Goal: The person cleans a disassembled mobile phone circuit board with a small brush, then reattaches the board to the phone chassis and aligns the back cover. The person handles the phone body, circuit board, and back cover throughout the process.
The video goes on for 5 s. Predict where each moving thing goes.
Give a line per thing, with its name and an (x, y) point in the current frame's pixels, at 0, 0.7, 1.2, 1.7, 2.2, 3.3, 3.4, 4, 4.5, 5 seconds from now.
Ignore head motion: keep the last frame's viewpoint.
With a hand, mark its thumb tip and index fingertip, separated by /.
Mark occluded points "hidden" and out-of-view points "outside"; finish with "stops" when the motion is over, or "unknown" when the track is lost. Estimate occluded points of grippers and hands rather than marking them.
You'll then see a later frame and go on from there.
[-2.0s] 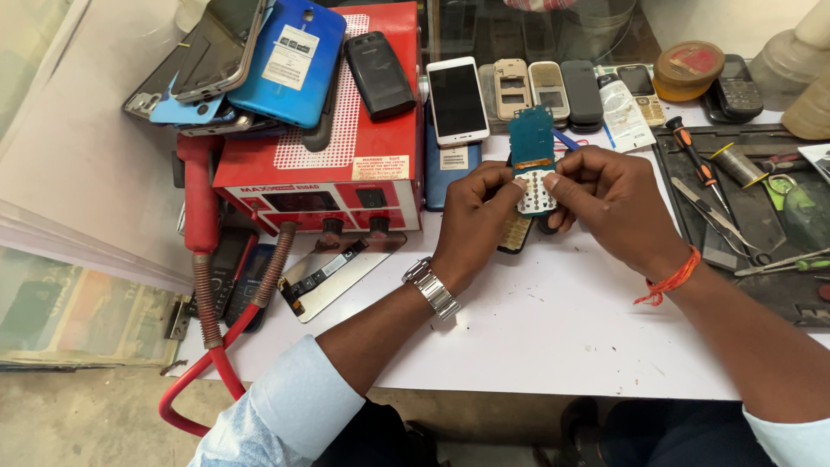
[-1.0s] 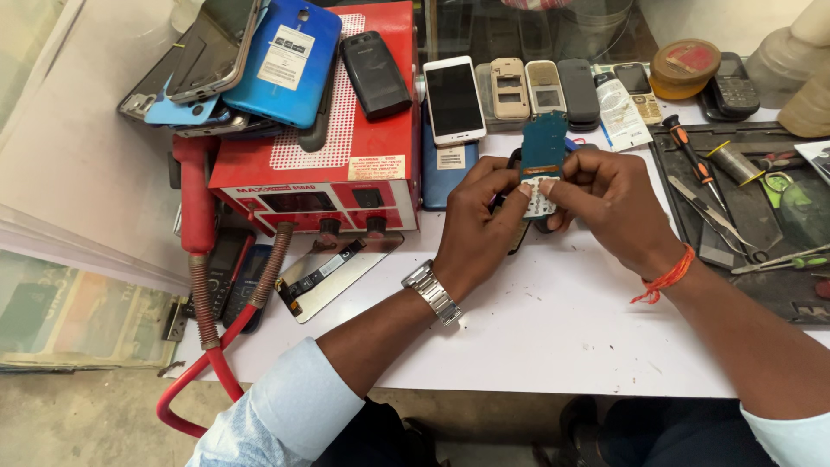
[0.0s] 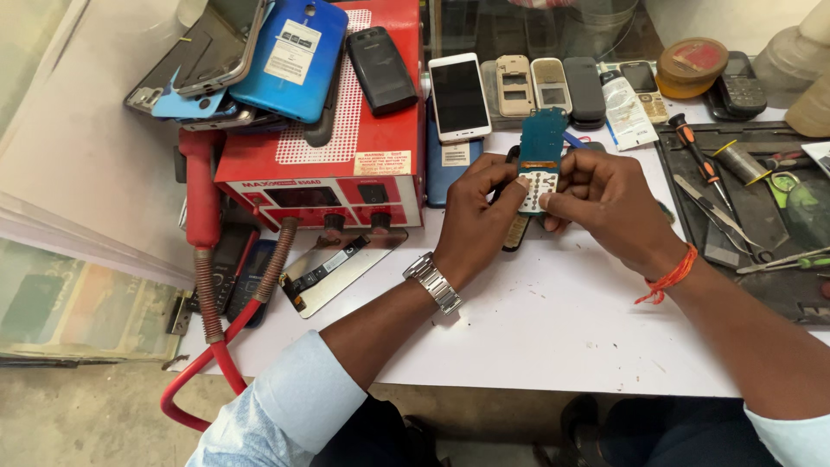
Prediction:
teal phone circuit board: (539, 162) (537, 159) (536, 157) (537, 155) (548, 145) (521, 162) (522, 161) (520, 164) (514, 167) (507, 165)
black phone chassis with keypad: (516, 226) (516, 226) (516, 226) (516, 226) (519, 196) (501, 160) (502, 159) (503, 162) (499, 167) (491, 166)
left hand: (525, 182)/(530, 178) (526, 183)/(530, 185) (526, 181)/(529, 186) (526, 181)/(530, 184) (506, 191)/(521, 133) (500, 154)/(522, 134) (498, 153)/(523, 134) (510, 159)/(528, 147) (502, 154)/(527, 145) (487, 150)/(521, 146)
right hand: (545, 200)/(545, 189) (549, 196)/(555, 188) (551, 196)/(552, 184) (546, 205)/(547, 181) (561, 176)/(565, 166) (543, 196)/(537, 163) (545, 194)/(537, 158) (541, 195)/(539, 150) (531, 199)/(544, 152) (539, 197)/(525, 191)

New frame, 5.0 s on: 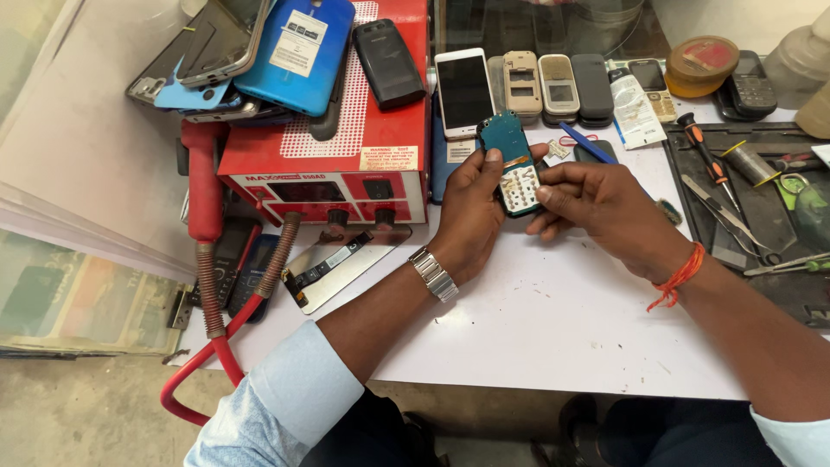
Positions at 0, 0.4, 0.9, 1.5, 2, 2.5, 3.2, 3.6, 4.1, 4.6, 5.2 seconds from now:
teal phone circuit board: (512, 162) (518, 166) (518, 171) (523, 173) (527, 163) (522, 154) (523, 157) (522, 158) (524, 152) (552, 122) (522, 155)
black phone chassis with keypad: (497, 163) (512, 175) (514, 180) (516, 179) (512, 167) (512, 160) stops
left hand: (492, 147)/(527, 144) (509, 155)/(531, 156) (504, 160)/(526, 164) (512, 162)/(526, 168) (519, 151)/(548, 161) (528, 155)/(535, 153) (534, 161)/(528, 159) (532, 159)/(527, 159) (529, 158)/(525, 156) (524, 153)/(531, 149) (523, 157)/(535, 150)
right hand: (544, 195)/(529, 189) (556, 184)/(538, 178) (561, 172)/(537, 185) (553, 185)/(540, 203) (559, 178)/(542, 191) (550, 185)/(550, 168) (552, 188)/(550, 172) (551, 191)/(550, 175) (551, 189)/(547, 178) (591, 147)/(575, 155) (560, 180)/(554, 162)

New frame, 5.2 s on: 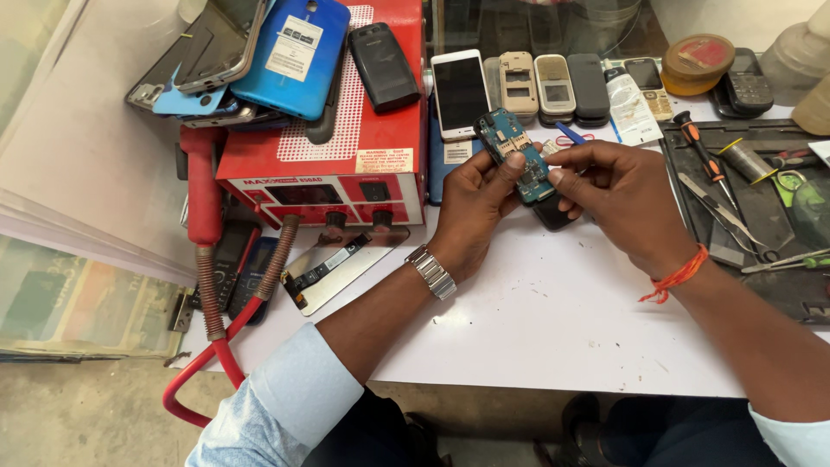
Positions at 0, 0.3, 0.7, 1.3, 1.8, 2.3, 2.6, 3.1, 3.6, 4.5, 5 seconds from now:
teal phone circuit board: (519, 156) (513, 155) (517, 158) (551, 187) (553, 194) (557, 193) (554, 188) (555, 188) (556, 189) (549, 190) (521, 159)
black phone chassis with keypad: (514, 161) (509, 159) (513, 161) (546, 185) (549, 191) (552, 191) (548, 186) (549, 186) (551, 189) (546, 190) (518, 161)
left hand: (520, 157)/(532, 150) (516, 159)/(528, 153) (515, 157)/(519, 149) (551, 191)/(553, 167) (554, 200)/(551, 163) (555, 197)/(560, 178) (551, 191)/(554, 177) (551, 188)/(555, 172) (551, 190)/(559, 175) (547, 192)/(552, 174) (513, 155)/(522, 158)
right hand: (557, 180)/(551, 162) (552, 182)/(543, 161) (550, 187)/(545, 170) (564, 167)/(553, 159) (561, 170)/(547, 163) (567, 168)/(567, 145) (561, 168)/(572, 149) (564, 166)/(572, 146) (563, 166)/(570, 147) (560, 170)/(552, 166) (539, 192)/(524, 194)

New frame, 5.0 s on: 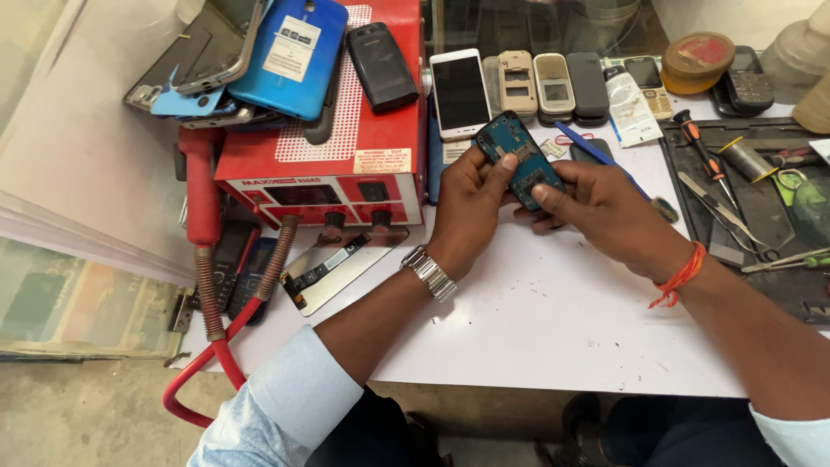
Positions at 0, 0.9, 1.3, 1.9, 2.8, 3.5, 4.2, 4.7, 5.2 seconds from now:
teal phone circuit board: (520, 158) (529, 156) (521, 160) (532, 177) (529, 182) (528, 158) (544, 173) (533, 192) (558, 146)
black phone chassis with keypad: (517, 161) (528, 153) (521, 157) (530, 174) (527, 179) (528, 156) (542, 172) (533, 192) (558, 146)
left hand: (513, 155)/(521, 157) (523, 158)/(524, 144) (512, 145)/(510, 135) (537, 167)/(531, 155) (533, 166)/(527, 165) (508, 144)/(499, 149) (541, 176)/(528, 166) (539, 177)/(530, 171) (526, 159)/(519, 153)
right hand: (539, 192)/(523, 193) (543, 186)/(540, 162) (539, 197)/(533, 187) (543, 190)/(544, 183) (545, 184)/(542, 196) (556, 175)/(555, 150) (553, 184)/(557, 151) (557, 172)/(549, 165) (594, 135)/(600, 116)

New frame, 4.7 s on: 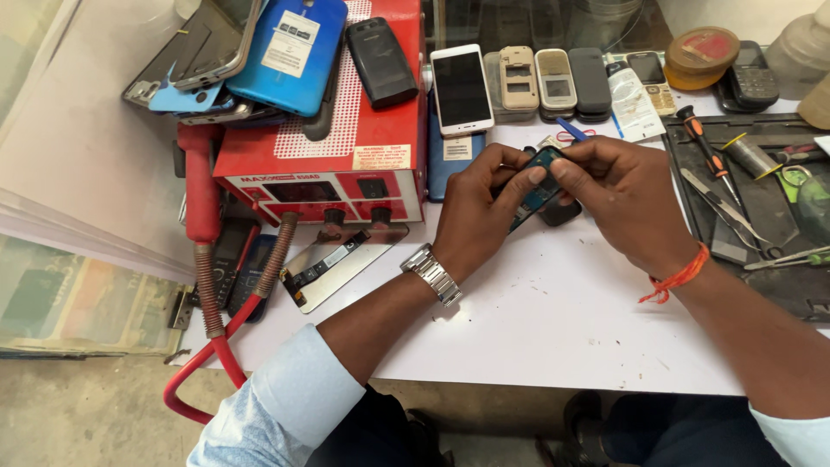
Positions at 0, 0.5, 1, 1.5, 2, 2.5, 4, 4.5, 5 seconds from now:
teal phone circuit board: (534, 189) (560, 143) (538, 144) (543, 153) (535, 147) (506, 138) (483, 146) (477, 142) (492, 144)
black phone chassis with keypad: (534, 189) (560, 143) (538, 146) (543, 154) (531, 152) (501, 142) (482, 149) (475, 145) (489, 147)
left hand: (540, 174)/(531, 168) (527, 156)/(521, 150) (505, 146)/(502, 149) (511, 153)/(502, 149) (532, 164)/(518, 114) (498, 130)/(507, 116) (485, 131)/(503, 134) (469, 124)/(492, 132) (471, 130)/(505, 127)
right hand: (558, 169)/(551, 162) (596, 131)/(602, 113) (598, 138)/(593, 114) (571, 158)/(584, 136) (569, 164)/(548, 166) (565, 173)/(585, 146) (755, 71)/(750, 64) (577, 175)/(592, 144) (565, 188)/(563, 161)

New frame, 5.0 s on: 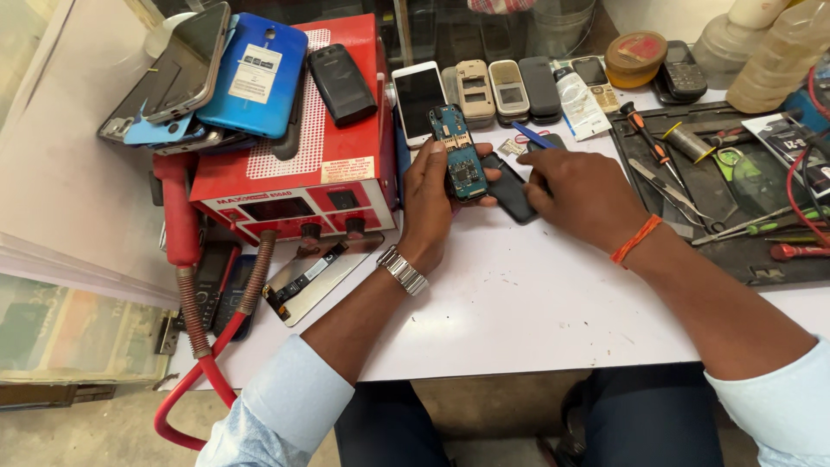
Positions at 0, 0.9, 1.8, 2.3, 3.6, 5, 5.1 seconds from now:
teal phone circuit board: (458, 152) hidden hidden hidden (503, 162) hidden hidden
black phone chassis with keypad: (455, 154) (491, 158) (520, 181) (523, 177) (498, 162) (420, 114) (424, 115)
black phone back cover: (510, 189) (500, 157) (527, 179) (528, 175) (515, 156) (528, 216) (528, 216)
left hand: (436, 140)/(468, 134) (500, 163)/(505, 160) (525, 185)/(544, 173) (512, 171)/(546, 179) (491, 156)/(519, 163) (432, 133)/(437, 110) (436, 133)/(437, 111)
right hand: (531, 187)/(526, 162) (516, 173)/(521, 149) (537, 150)/(513, 141) (568, 139)/(544, 130) (526, 189)/(515, 122) (568, 138)/(585, 134) (566, 149)/(593, 138)

